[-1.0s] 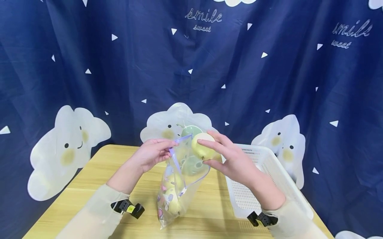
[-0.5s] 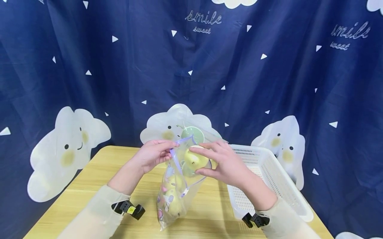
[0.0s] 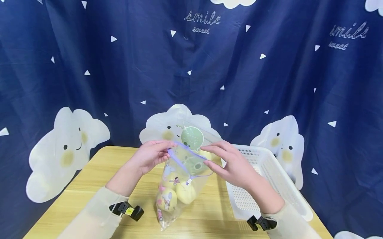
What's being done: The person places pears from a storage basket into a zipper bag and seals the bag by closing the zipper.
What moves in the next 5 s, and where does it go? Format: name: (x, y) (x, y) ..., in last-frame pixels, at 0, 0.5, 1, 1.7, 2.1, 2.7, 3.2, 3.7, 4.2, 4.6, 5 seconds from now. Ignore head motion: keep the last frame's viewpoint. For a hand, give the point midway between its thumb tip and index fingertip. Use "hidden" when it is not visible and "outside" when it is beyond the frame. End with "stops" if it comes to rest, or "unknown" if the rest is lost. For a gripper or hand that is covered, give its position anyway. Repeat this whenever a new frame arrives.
clear cartoon-printed zipper bag: (180, 183) (180, 184) (180, 184) (195, 178) (197, 180) (198, 175) (196, 175) stops
left hand: (174, 147) (174, 148) (175, 147) (174, 154) (176, 154) (171, 145) (165, 154) (162, 155) (161, 152) (160, 150) (166, 139)
right hand: (203, 157) (199, 183) (188, 187) (219, 157) (222, 160) (231, 158) (231, 162) (231, 165) (232, 160) stops

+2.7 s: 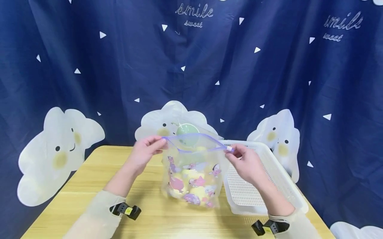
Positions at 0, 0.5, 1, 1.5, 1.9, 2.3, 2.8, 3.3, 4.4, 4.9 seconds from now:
left hand: (165, 144) (159, 153) (157, 153) (155, 151) (154, 148) (160, 137) (220, 143) (224, 149) (207, 148) (183, 147)

